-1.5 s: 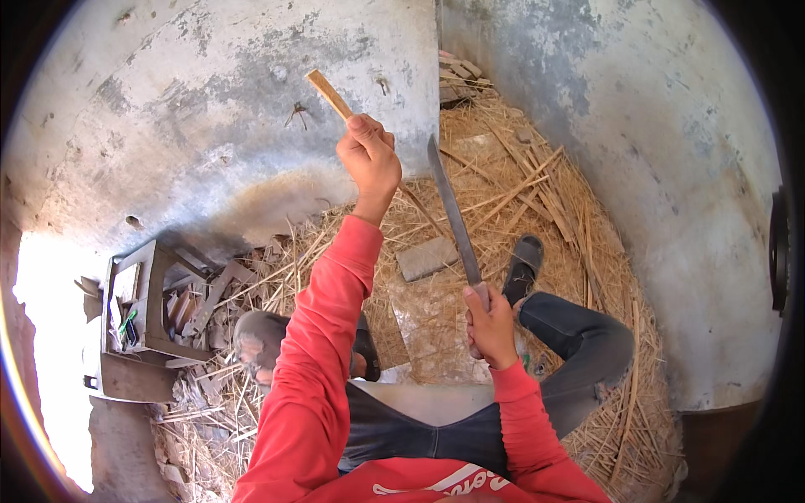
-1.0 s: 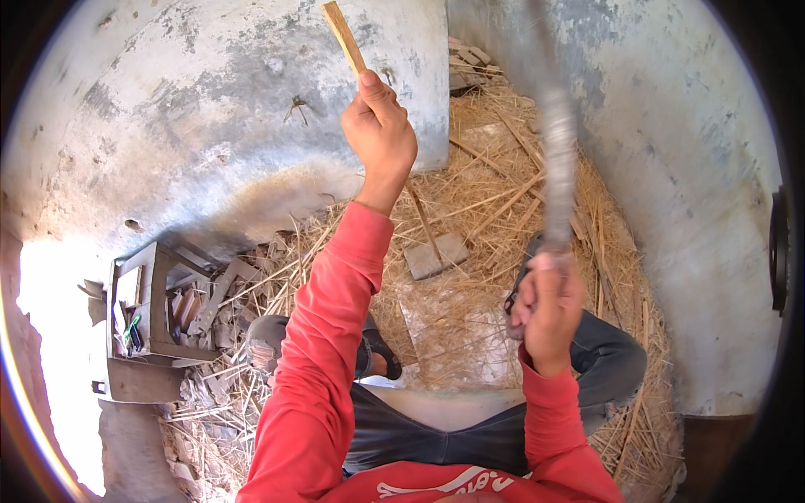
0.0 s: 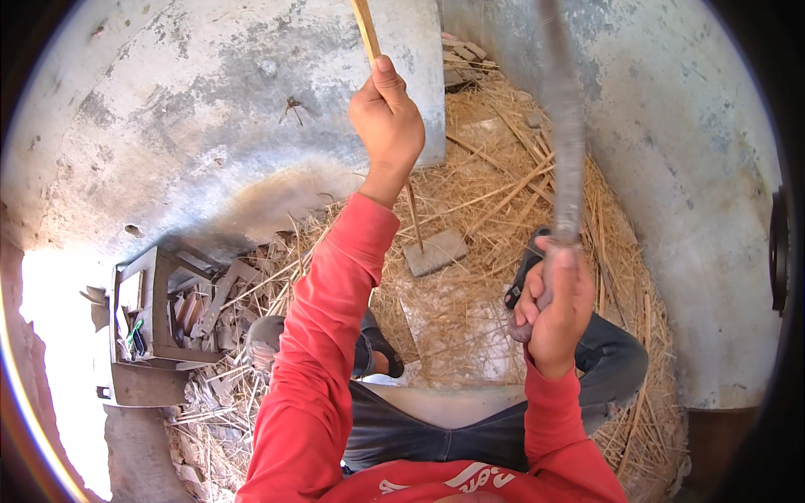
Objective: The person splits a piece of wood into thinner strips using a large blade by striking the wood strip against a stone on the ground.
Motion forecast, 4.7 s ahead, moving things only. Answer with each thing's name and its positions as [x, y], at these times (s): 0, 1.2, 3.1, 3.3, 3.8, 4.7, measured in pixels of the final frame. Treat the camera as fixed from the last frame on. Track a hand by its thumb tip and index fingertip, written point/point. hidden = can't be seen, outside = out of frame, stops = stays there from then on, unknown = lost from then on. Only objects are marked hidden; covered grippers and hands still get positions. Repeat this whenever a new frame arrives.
long thin wood strip: [398, 138] [384, 126] [373, 127] [390, 117] [394, 119] [352, 125]
large metal machete: [567, 157] [596, 193] [495, 202] [611, 179] [639, 195] [497, 156]
left hand: [379, 59]/[400, 101] [359, 58]/[378, 99] [336, 51]/[358, 95] [363, 46]/[381, 93] [367, 40]/[382, 86] [305, 61]/[331, 98]
right hand: [568, 254]/[545, 246] [508, 292]/[494, 291] [491, 281]/[490, 290] [499, 272]/[495, 284] [524, 269]/[509, 280] [481, 234]/[476, 254]

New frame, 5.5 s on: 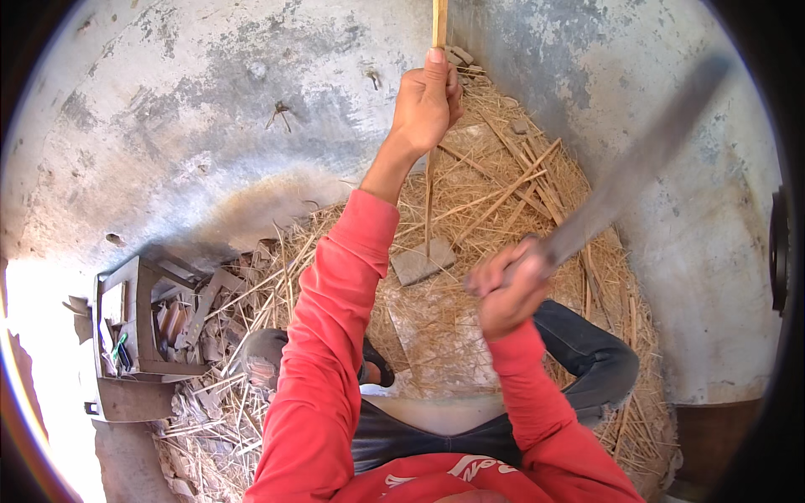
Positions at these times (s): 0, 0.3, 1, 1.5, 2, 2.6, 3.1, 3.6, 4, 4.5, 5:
long thin wood strip: [433, 138] [436, 141] [417, 147] [417, 151] [438, 148] [455, 149] [428, 149] [421, 151] [436, 150] [423, 147] [404, 151]
large metal machete: [616, 191] [440, 285] [596, 159] [451, 245] [443, 296] [446, 299] [481, 255] [498, 223] [450, 273] [443, 299] [444, 302]
left hand: [432, 45]/[438, 98] [431, 50]/[437, 101] [418, 59]/[417, 80] [420, 66]/[426, 90] [439, 59]/[443, 87] [467, 62]/[466, 88] [423, 62]/[428, 87] [411, 61]/[419, 87] [420, 62]/[423, 91] [409, 69]/[414, 96] [381, 74]/[394, 97]
right hand: [516, 258]/[497, 264] [436, 328]/[442, 336] [552, 223]/[524, 242] [459, 264]/[458, 288] [440, 322]/[444, 336] [446, 320]/[447, 335] [446, 304]/[442, 311] [462, 286]/[453, 296] [447, 305]/[443, 320] [444, 321]/[440, 341] [446, 320]/[447, 327]

